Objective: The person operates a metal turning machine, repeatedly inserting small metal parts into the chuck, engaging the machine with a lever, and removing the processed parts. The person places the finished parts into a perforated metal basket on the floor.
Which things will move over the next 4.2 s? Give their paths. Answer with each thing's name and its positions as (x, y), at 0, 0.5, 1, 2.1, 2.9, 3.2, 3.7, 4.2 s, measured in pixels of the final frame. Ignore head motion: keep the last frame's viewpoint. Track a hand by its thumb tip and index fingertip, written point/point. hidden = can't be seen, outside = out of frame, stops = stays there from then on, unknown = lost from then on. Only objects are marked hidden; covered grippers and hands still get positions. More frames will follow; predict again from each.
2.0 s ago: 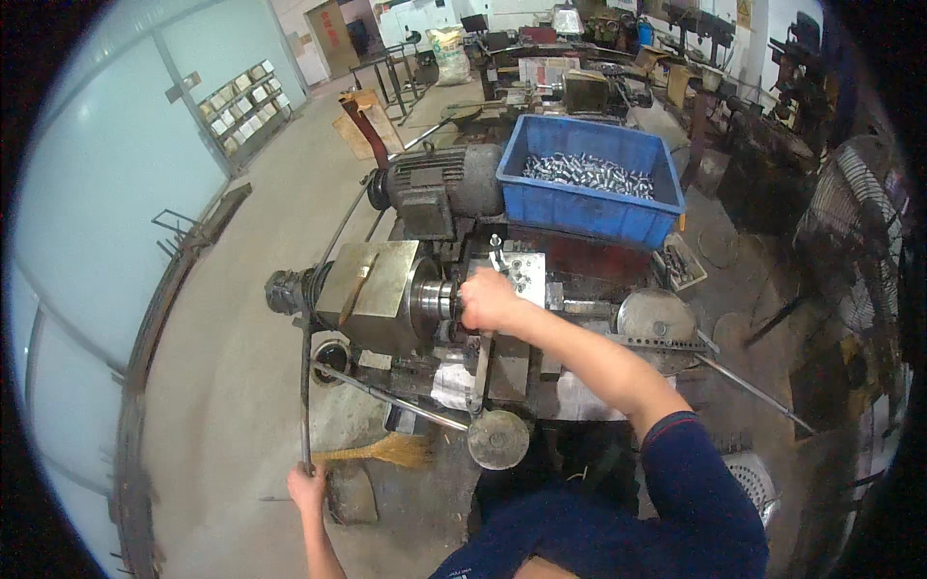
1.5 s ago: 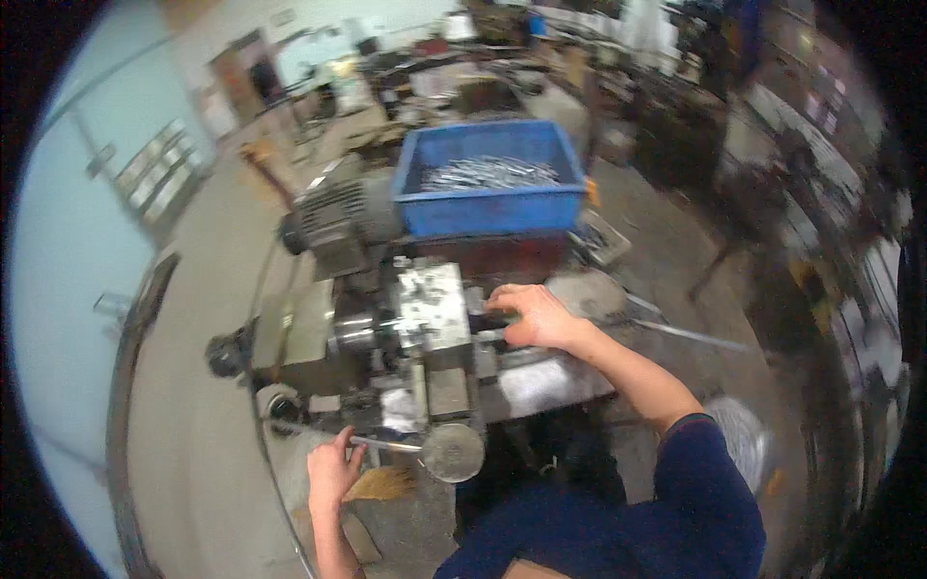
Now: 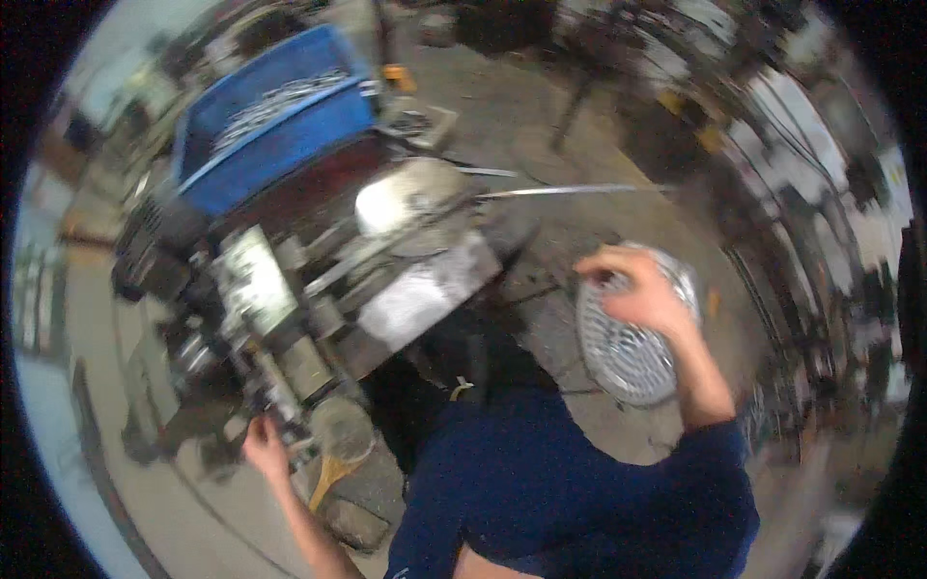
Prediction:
long steel clamping lever: (226, 524) (226, 524) (226, 524) (226, 524) (252, 525) (221, 539) stops
sliding steel tool block: (256, 282) (256, 282) (256, 282) (256, 282) (256, 282) (256, 282) (256, 282) (282, 271)
small shiny metal part: hidden (619, 325) (568, 294) (264, 381) (241, 317) (239, 311) (233, 325) (233, 325)
left hand: (271, 413)/(268, 410) (263, 412)/(261, 412) (267, 414)/(270, 408) (257, 434)/(266, 426) (290, 555)/(288, 559) (248, 568)/(246, 571) (300, 464)/(290, 465) (281, 469)/(270, 468)
right hand: (616, 312)/(596, 286) (622, 351)/(616, 338) (573, 306)/(565, 299) (293, 384)/(273, 388) (252, 327)/(247, 322) (248, 320)/(244, 318) (327, 292)/(306, 283) (595, 202)/(591, 186)

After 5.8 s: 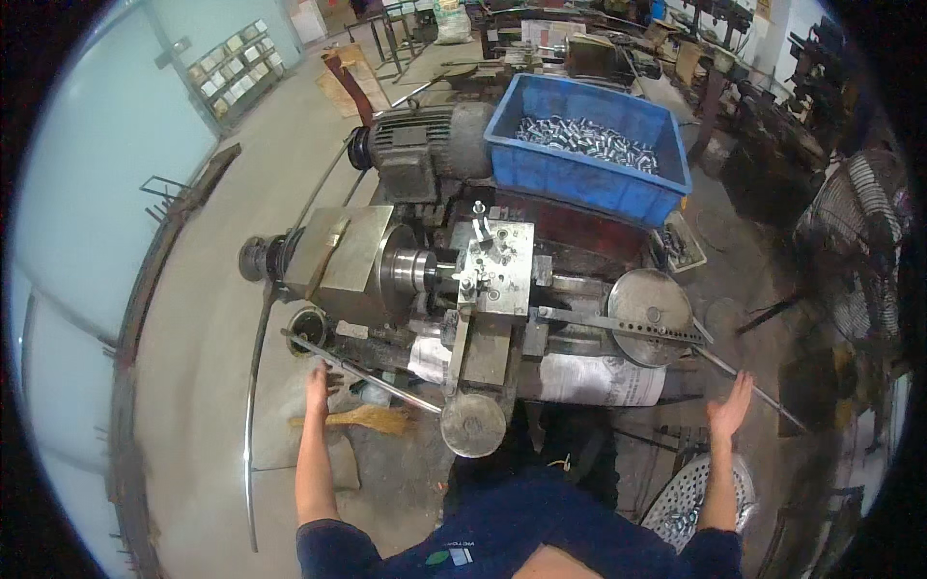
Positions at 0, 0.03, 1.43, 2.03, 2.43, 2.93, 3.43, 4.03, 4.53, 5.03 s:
long steel clamping lever: (252, 391) (252, 391) (254, 381) (272, 385) (273, 379) (298, 388) stops
small shiny metal part: (445, 271) (445, 271) (447, 269) (440, 271) (524, 156) hidden hidden hidden hidden hidden
small shiny metal part: hidden hidden hidden hidden hidden hidden hidden (678, 506) (555, 384) (528, 367)
left hand: (322, 360)/(333, 368) (332, 367)/(335, 372) (263, 421)/(250, 419) (288, 427)/(278, 433) (295, 424)/(283, 426) (410, 377)/(408, 356) (406, 360)/(405, 351) (413, 360)/(409, 354) (532, 378)/(547, 399) (520, 386)/(513, 389)
right hand: (718, 400)/(744, 371) (713, 407)/(737, 379) (452, 293)/(449, 283) (449, 296)/(453, 284) (530, 203)/(526, 183) (715, 326)/(714, 296) (669, 525)/(675, 521) (663, 523)/(667, 515) (579, 443)/(567, 409) (535, 416)/(524, 395)

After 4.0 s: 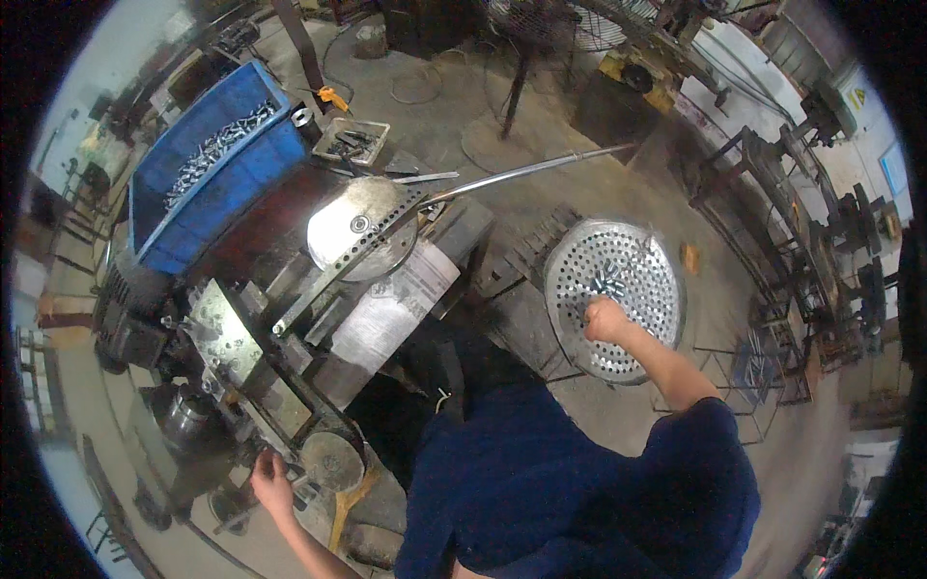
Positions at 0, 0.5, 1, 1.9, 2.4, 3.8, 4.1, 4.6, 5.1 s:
long steel clamping lever: (217, 547) (217, 547) (217, 547) (261, 573) outside outside stops
steel feed lever on large disc: (533, 168) (533, 168) (533, 168) (533, 168) (533, 168) (493, 278) (478, 289) (515, 208) (522, 177)
small shiny metal part: (591, 303) (322, 391) (289, 419) (209, 385) stops
left hand: (276, 457)/(271, 455) (296, 405)/(332, 399) (297, 420)/(307, 420) outside outside (240, 506)/(255, 504) (243, 506)/(258, 505) (246, 504)/(264, 505) (303, 490)/(299, 499)
right hand: (592, 330)/(588, 320) (385, 407)/(338, 399) (334, 425)/(307, 422) (229, 388)/(219, 384) (226, 384)/(212, 383) (548, 323)/(546, 320) (532, 341)/(530, 339) (558, 218)/(556, 197) (521, 254)/(511, 225)

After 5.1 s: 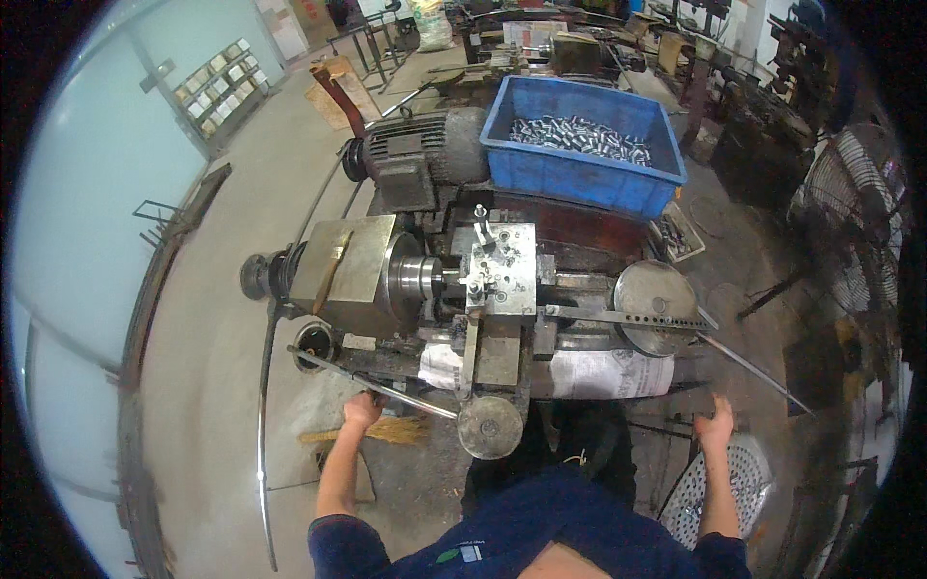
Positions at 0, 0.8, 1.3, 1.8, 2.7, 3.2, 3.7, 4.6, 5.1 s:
long steel clamping lever: (262, 413) (262, 413) (255, 413) (269, 414) (290, 419) (290, 419) (290, 419) (290, 419) (294, 431)
small shiny metal part: hidden hidden hidden hidden hidden hidden (699, 491) (465, 379) (446, 278)
left hand: (382, 400)/(369, 400) (324, 404)/(315, 396) (263, 442)/(256, 448) (284, 452)/(276, 458) (331, 439)/(317, 421) (446, 384)/(450, 362) (441, 407)/(441, 384) (473, 384)/(470, 382) (301, 469)/(287, 463)
right hand: (702, 418)/(716, 393) (579, 303)/(570, 278) (451, 295)/(451, 289) (449, 304)/(450, 290) (632, 262)/(627, 228) (696, 509)/(700, 502) (689, 502)/(695, 497) (505, 403)/(490, 387) (460, 293)/(455, 286)

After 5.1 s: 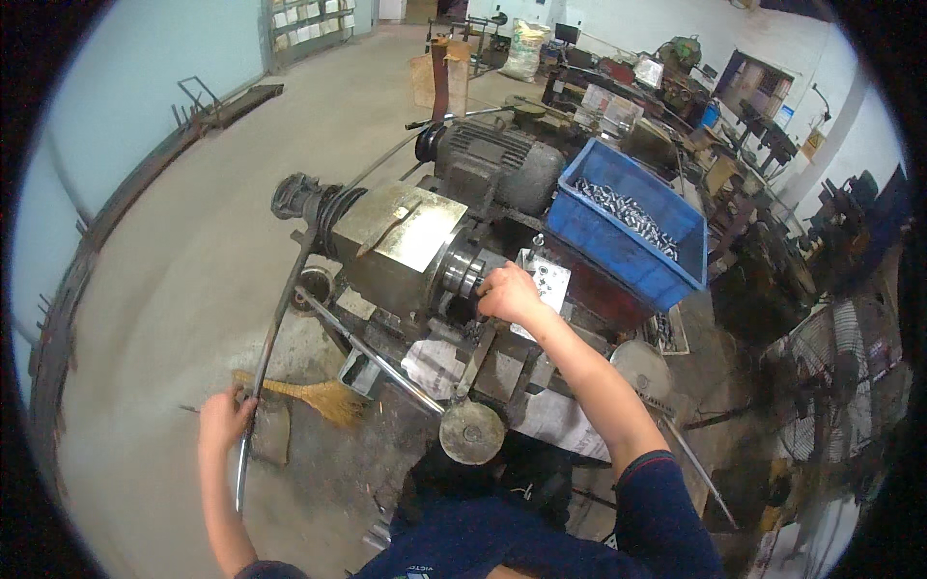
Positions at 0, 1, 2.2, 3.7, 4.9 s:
long steel clamping lever: (264, 362) (221, 330) stops
steel feed lever on large disc: (701, 470) (701, 470) (624, 478) (702, 473) (702, 473)
sliding steel tool block: (542, 287) (542, 287) (515, 291) (541, 295) (541, 295)
left hand: (257, 403)/(243, 391) (273, 341)/(265, 330) (328, 312)/(326, 325) (369, 379)/(360, 373) (213, 348)/(204, 350)
right hand: (489, 303)/(485, 295) (514, 325)/(510, 302) (600, 534)/(600, 532) (606, 495)/(615, 480) (484, 306)/(485, 299)

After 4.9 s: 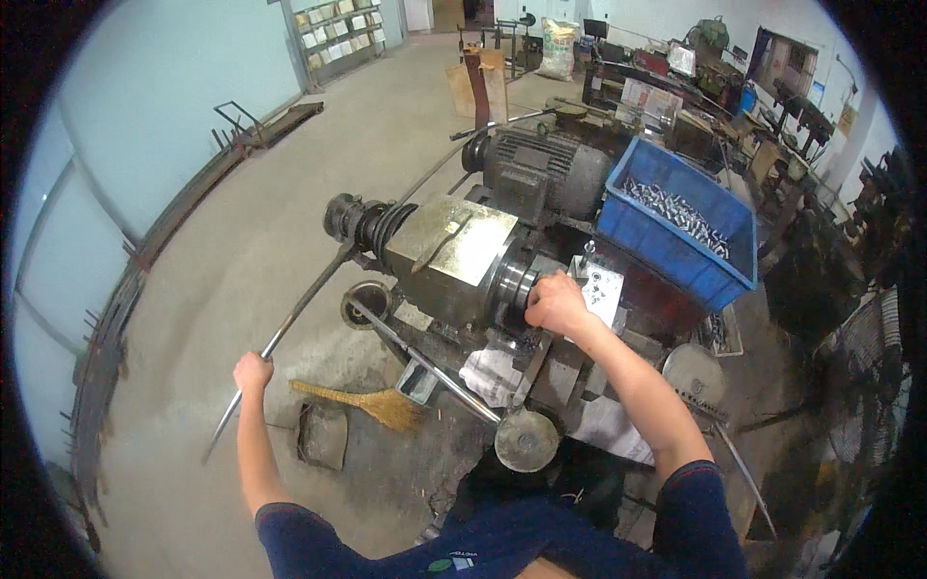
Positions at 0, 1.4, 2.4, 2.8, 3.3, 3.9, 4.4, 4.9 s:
long steel clamping lever: (275, 340) (331, 310) (338, 367) (338, 367) (338, 367) (338, 367) (320, 375) (320, 374)
small shiny metal part: hidden hidden (680, 522) (618, 418) (590, 400) (543, 292) stops
left hand: (270, 361)/(261, 363) (314, 369)/(306, 350) (478, 398)/(478, 380) (603, 403)/(613, 436) (593, 406)/(580, 411) (346, 390)/(338, 376) (327, 419)/(310, 412) (324, 417)/(309, 415)
right hand: (537, 314)/(538, 308) (721, 466)/(727, 452) (667, 539)/(674, 529) (618, 465)/(618, 432) (593, 442)/(591, 416) (550, 322)/(545, 304) (544, 312)/(540, 300) (549, 319)/(539, 304)

